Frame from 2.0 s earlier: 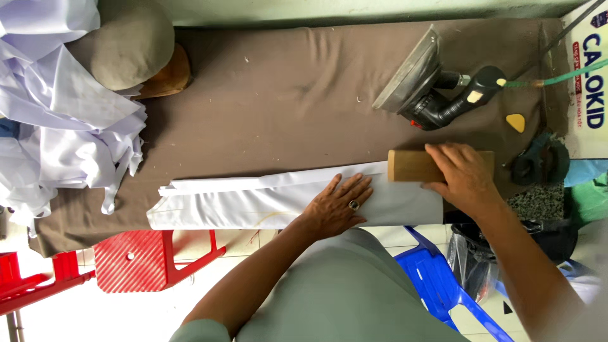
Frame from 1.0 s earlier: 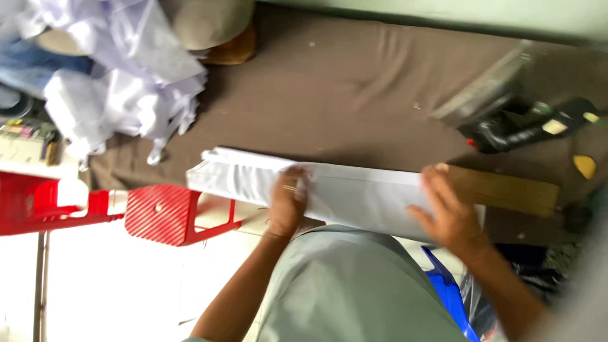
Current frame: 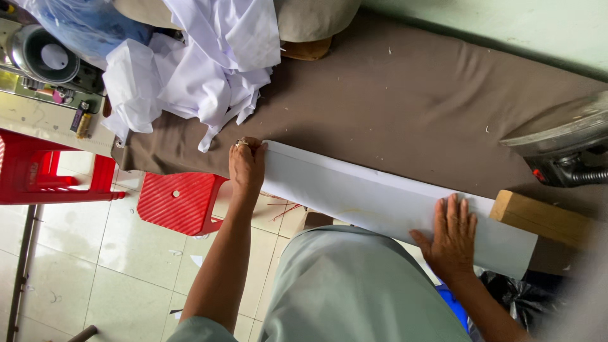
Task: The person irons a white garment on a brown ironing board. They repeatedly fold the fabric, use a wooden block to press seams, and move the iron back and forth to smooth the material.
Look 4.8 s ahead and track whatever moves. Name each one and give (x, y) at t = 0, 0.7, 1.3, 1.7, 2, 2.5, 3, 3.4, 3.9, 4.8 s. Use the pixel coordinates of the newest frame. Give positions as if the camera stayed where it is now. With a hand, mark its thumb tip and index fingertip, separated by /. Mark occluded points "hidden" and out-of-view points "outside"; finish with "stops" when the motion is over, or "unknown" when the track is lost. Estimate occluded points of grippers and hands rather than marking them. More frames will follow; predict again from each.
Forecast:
folded white garment piece: (385, 202) (379, 198) (367, 207) (366, 205) (375, 202) stops
left hand: (266, 146)/(260, 149) (270, 148)/(263, 136) (267, 141)/(259, 129) (267, 157)/(262, 151) (250, 176)/(251, 170) (299, 162)/(282, 140) (319, 163)/(276, 140) stops
right hand: (410, 233)/(438, 201) (301, 207)/(298, 169) (280, 190)/(277, 154) (280, 185)/(275, 153) (290, 168)/(275, 151) (312, 204)/(310, 182) (379, 227)/(376, 214) (414, 254)/(419, 243) (391, 219)/(408, 188) (349, 214)/(345, 171)

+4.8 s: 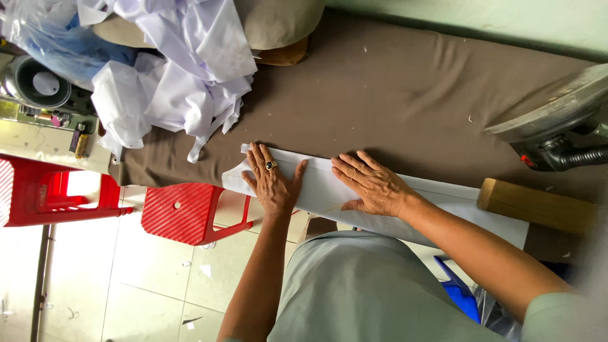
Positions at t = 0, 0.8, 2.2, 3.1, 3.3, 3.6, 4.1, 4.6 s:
folded white garment piece: (371, 199) (371, 199) (345, 201) (341, 202) (342, 200) (338, 200) (371, 197) (371, 197)
left hand: (307, 162)/(262, 144) (269, 168)/(247, 149) (249, 145)/(243, 146) (251, 143)/(247, 141) (252, 144)/(248, 142) (259, 161)/(260, 147) (281, 162)/(267, 147) (304, 166)/(261, 143)
right hand: (340, 212)/(334, 170) (283, 202)/(268, 159) (282, 196)/(265, 156) (274, 197)/(263, 157) (270, 196)/(262, 157) (272, 188)/(266, 159) (286, 199)/(286, 161) (312, 222)/(310, 191)

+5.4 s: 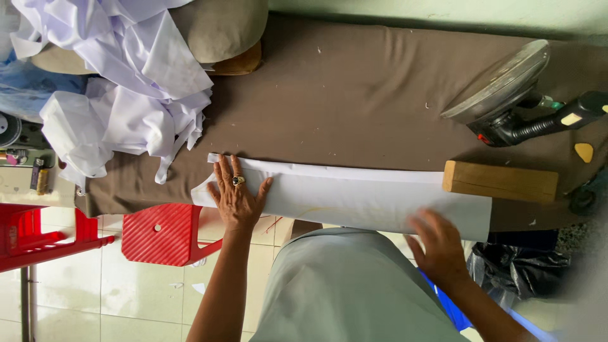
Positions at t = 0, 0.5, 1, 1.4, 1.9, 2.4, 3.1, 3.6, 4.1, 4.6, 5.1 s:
left hand: (270, 179)/(232, 156) (274, 183)/(250, 156) (272, 182)/(244, 155) (267, 180)/(232, 157) (278, 167)/(234, 156) (289, 170)/(235, 159) (287, 172)/(233, 161) (285, 171)/(230, 160) (287, 171)/(233, 158) (287, 170)/(233, 158) (285, 171)/(241, 157)
right hand: (405, 239)/(408, 225) (313, 225)/(309, 187) (289, 224)/(280, 182) (285, 220)/(277, 177) (289, 216)/(287, 177) (338, 209)/(354, 171) (433, 202)/(453, 174) (462, 201)/(487, 162) (370, 218)/(372, 182) (333, 221)/(327, 184) (329, 211)/(325, 176)

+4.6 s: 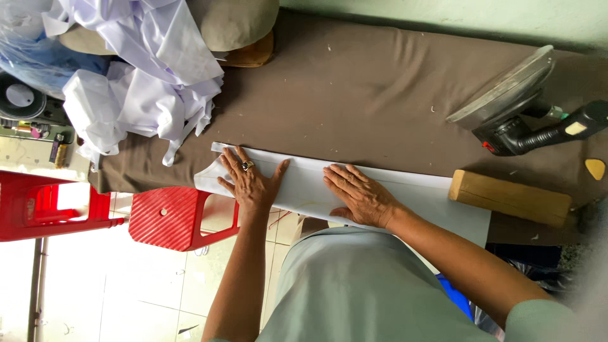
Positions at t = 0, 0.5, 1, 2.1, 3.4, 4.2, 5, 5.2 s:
steam iron with black handle: (513, 112) (513, 112) (513, 112) (513, 112) (513, 112) (499, 96) (406, 155) (397, 153)
left hand: (288, 163)/(237, 147) (287, 164)/(245, 147) (328, 192)/(326, 170) (356, 208)/(345, 173) (354, 207)/(342, 170) (351, 204)/(340, 172) (327, 190)/(324, 168) (321, 186)/(316, 166)
right hand: (328, 217)/(326, 180) (325, 207)/(324, 171) (327, 204)/(326, 173) (364, 212)/(377, 182) (380, 207)/(413, 177) (497, 117)/(507, 116) (369, 162)/(393, 161) (358, 158)/(382, 156)

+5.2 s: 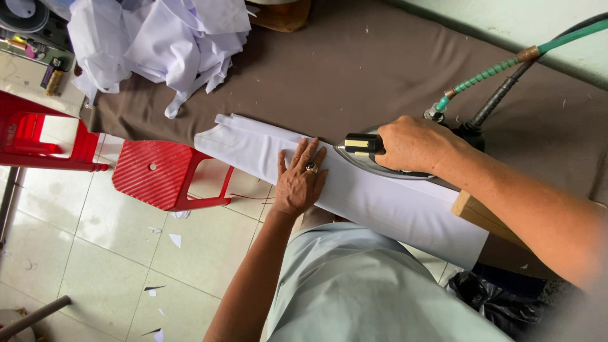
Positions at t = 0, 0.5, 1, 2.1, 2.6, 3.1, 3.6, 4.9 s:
steam iron with black handle: (413, 152) (393, 140) (401, 153) (381, 146) (382, 147) (399, 150) (404, 146) (465, 118)
left hand: (326, 171)/(325, 149) (323, 159)/(319, 140) (332, 160)/(320, 138) (312, 164)/(300, 130) (317, 164)/(305, 132) (322, 163)/(315, 135) stops
right hand: (374, 149)/(400, 151) (361, 147)/(379, 147) (375, 155)/(387, 146) (357, 144)/(370, 144) (362, 147)/(375, 146) (377, 156)/(389, 150) (377, 153)/(385, 143) (503, 247)/(516, 215)

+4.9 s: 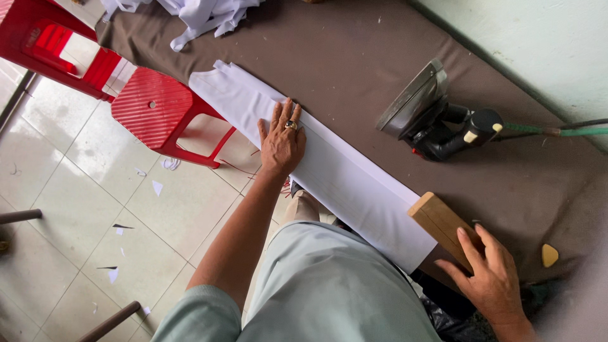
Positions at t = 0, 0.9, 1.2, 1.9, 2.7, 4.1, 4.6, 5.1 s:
wooden block: (453, 235) (303, 113) (300, 117) stops
steam iron with black handle: (434, 119) (434, 119) (434, 119) (434, 119) (434, 119) (434, 119) (430, 114) (396, 206)
left hand: (299, 131)/(298, 106) (271, 94)/(257, 69) (290, 131)/(278, 104) (379, 202)/(360, 172) (366, 198)/(344, 172) (437, 245)/(443, 216) (458, 271)/(452, 222) (465, 267)/(451, 217)
right hand: (440, 257)/(460, 229) (299, 133)/(299, 111) (330, 196)/(341, 167) (397, 252)/(412, 209) (405, 252)/(424, 210) (437, 252)/(445, 225) (422, 131)/(432, 127) (358, 172)/(386, 172)

